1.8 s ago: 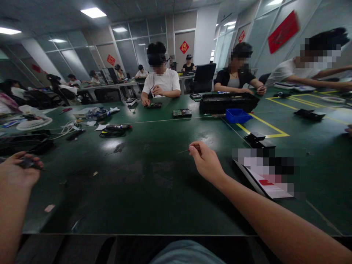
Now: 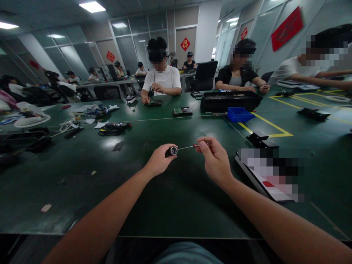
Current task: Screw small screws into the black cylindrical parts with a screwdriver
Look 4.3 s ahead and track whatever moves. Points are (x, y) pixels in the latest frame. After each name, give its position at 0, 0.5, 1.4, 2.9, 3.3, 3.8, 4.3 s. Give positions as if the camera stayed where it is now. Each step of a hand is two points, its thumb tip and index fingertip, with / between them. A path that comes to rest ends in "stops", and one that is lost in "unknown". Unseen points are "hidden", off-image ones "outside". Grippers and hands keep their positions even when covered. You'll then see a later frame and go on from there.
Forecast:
small red-handled screwdriver: (194, 146) (189, 149) (190, 151) (193, 148) (190, 150) (193, 148) (194, 145)
small metal connector insert: hidden hidden hidden hidden hidden (181, 158) (188, 159)
right hand: (199, 143)/(196, 142) (191, 146)/(194, 152) (193, 145)/(189, 152) (198, 143)/(195, 145) (193, 146)/(191, 147) (196, 145)/(194, 146) (199, 143)/(196, 143)

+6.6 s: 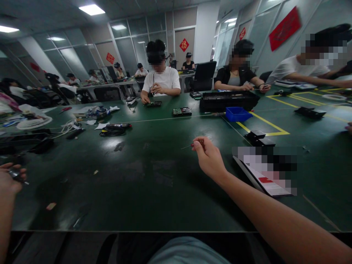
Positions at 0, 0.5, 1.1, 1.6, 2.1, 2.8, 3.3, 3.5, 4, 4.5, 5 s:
black cylindrical connector: hidden hidden (80, 143) (146, 137) (175, 154) (173, 151) stops
right hand: (195, 142)/(192, 143) (194, 143)/(192, 144) (194, 142)/(192, 144) (194, 142)/(192, 143) (192, 144)/(190, 141) (196, 142)/(193, 141) (195, 142)/(193, 141) (196, 142)/(194, 141) (191, 142)/(198, 153) (191, 150)/(187, 147) (192, 144)/(188, 149)

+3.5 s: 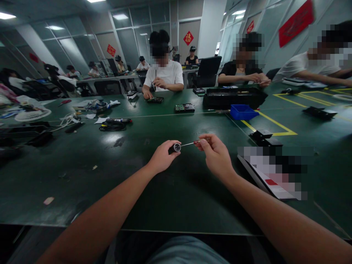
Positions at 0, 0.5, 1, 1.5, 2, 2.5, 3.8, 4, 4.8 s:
black cylindrical connector: (175, 148) (175, 148) (175, 149) (175, 149) (175, 149) (175, 149) (176, 151) (176, 152) (169, 142)
left hand: (178, 153)/(181, 144) (178, 153)/(181, 144) (178, 153)/(181, 145) (179, 155)/(182, 146) (179, 154)/(182, 146) (179, 154)/(182, 145) (179, 155)/(184, 146) (179, 156)/(184, 146) (177, 144)/(175, 139)
right hand: (200, 139)/(198, 138) (195, 140)/(202, 151) (194, 148)/(190, 144) (196, 142)/(191, 147) (196, 142)/(190, 146) (194, 146)/(190, 141) (202, 137)/(198, 142) stops

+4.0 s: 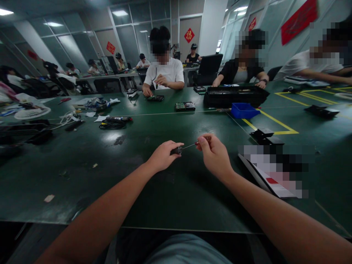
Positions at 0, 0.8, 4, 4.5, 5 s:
black cylindrical connector: (176, 150) (169, 140) hidden hidden hidden
black cylindrical connector: hidden hidden (59, 133) (131, 126) (175, 150)
left hand: (180, 155)/(184, 145) (178, 142)/(175, 137) (66, 129)/(62, 124) (133, 121)/(136, 113) (177, 156)/(182, 145)

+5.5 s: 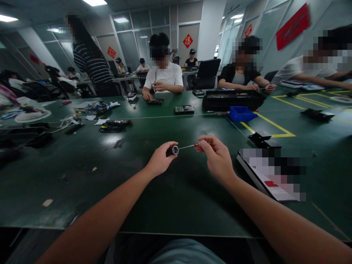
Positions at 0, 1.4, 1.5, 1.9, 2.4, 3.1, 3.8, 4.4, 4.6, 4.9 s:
small red-handled screwdriver: (195, 144) (191, 149) (191, 149) (192, 149) (192, 151) (198, 146) (195, 145) (193, 150) stops
right hand: (200, 141)/(197, 141) (191, 147)/(196, 153) (191, 148)/(194, 151) (193, 150)/(189, 146) (195, 147)/(189, 146) (205, 137)/(200, 142) (201, 139)/(198, 142) (196, 145)/(193, 148) (197, 143)/(193, 147) (198, 143)/(193, 144)

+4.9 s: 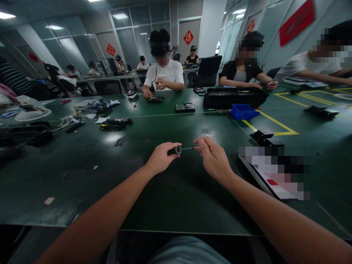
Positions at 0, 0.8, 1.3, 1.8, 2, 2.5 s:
small red-handled screwdriver: (195, 148) (198, 145) (197, 146) (203, 142) (210, 141) (210, 142)
black cylindrical connector: (175, 150) (175, 150) (177, 152) (166, 139) (174, 145) (180, 152)
left hand: (179, 155)/(182, 145) (178, 154)/(183, 144) (179, 156)/(183, 148) (174, 140)/(173, 138) (181, 149)/(181, 148) (183, 155)/(184, 155)
right hand: (200, 141)/(194, 143) (203, 137)/(199, 141) (200, 139)/(198, 144) (206, 137)/(201, 139) (203, 140)/(203, 137) (200, 140)/(199, 138)

